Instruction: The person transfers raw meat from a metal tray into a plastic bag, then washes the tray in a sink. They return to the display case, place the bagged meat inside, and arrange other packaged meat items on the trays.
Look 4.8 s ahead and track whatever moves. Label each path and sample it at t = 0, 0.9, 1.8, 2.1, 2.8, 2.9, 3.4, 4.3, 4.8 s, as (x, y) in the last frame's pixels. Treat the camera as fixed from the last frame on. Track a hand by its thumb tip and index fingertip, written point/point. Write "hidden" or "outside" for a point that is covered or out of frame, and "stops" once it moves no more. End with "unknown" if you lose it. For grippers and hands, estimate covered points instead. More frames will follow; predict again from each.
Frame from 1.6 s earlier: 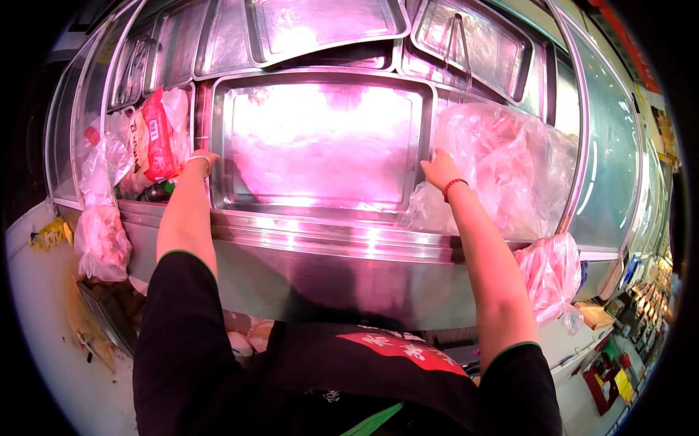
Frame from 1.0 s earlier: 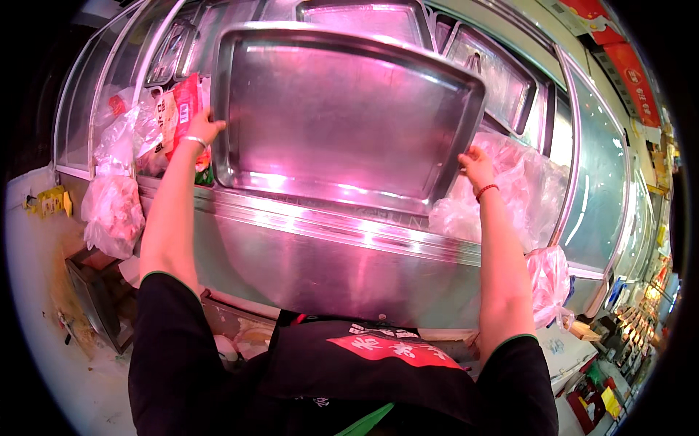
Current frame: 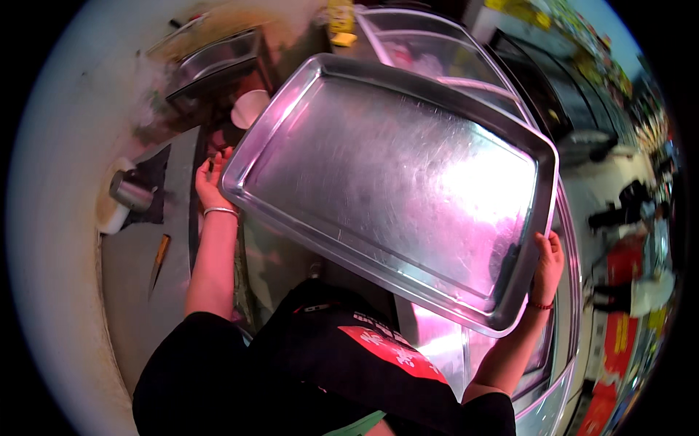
large rectangular steel tray: (399, 187) (300, 98) (244, 45) (243, 45) (229, 31) (229, 31) (229, 31) (229, 31) (237, 34)
left hand: (209, 161)/(221, 152) (241, 128)/(243, 129) (230, 71)/(233, 77) (237, 73)/(237, 87) (217, 10)/(220, 8) (218, 9)/(221, 7) (223, 17)/(227, 15) (211, 53)/(201, 47) (186, 66)/(181, 67)
right hand: (542, 235)/(540, 232) (391, 102)/(393, 103) (313, 35)/(314, 34) (313, 38)/(315, 39) outside outside (227, 13)/(222, 15) (254, 23)/(260, 27) (319, 26)/(323, 31)

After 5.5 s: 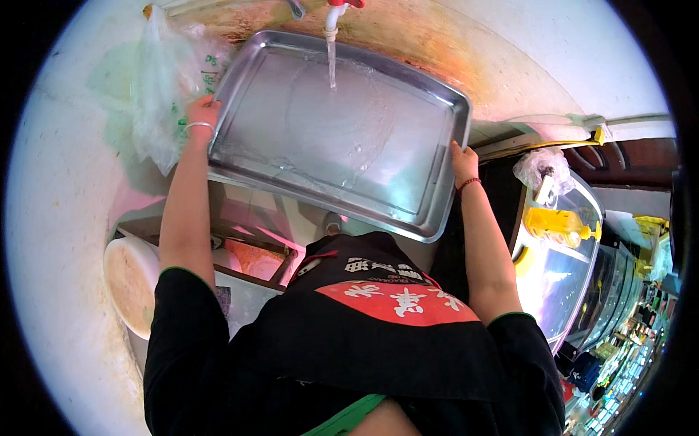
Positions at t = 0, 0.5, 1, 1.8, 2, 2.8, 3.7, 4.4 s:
large rectangular steel tray: (339, 131) (342, 152) (359, 159) (356, 140) (345, 134) (276, 157) (228, 151) (190, 154)
left hand: (220, 102)/(214, 98) (222, 129)/(218, 125) (242, 121)/(243, 122) (237, 125)/(231, 123) (223, 127)/(216, 126) (144, 194)/(143, 198) (137, 246)/(141, 255) (106, 266)/(109, 274)
right hand: (454, 143)/(451, 149) (460, 149)/(456, 155) (482, 160)/(478, 165) (471, 149)/(467, 150) (462, 141)/(459, 143) (383, 126)/(382, 123) (337, 87)/(339, 79) (319, 125)/(321, 125)

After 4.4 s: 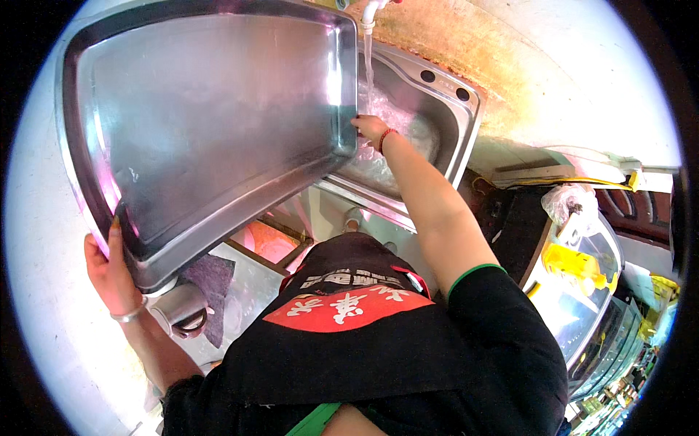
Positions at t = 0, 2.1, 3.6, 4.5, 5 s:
large rectangular steel tray: (213, 125) (383, 130) (459, 181) (455, 200) (473, 226)
left hand: (114, 219)/(116, 226) (371, 89)/(369, 79) (339, 174)/(327, 167) (407, 191)/(412, 194) (417, 204)/(419, 202)
right hand: (354, 118)/(357, 118) (390, 87)/(397, 101) (579, 183)/(568, 185) (365, 292)/(632, 97) (447, 352)/(664, 220)

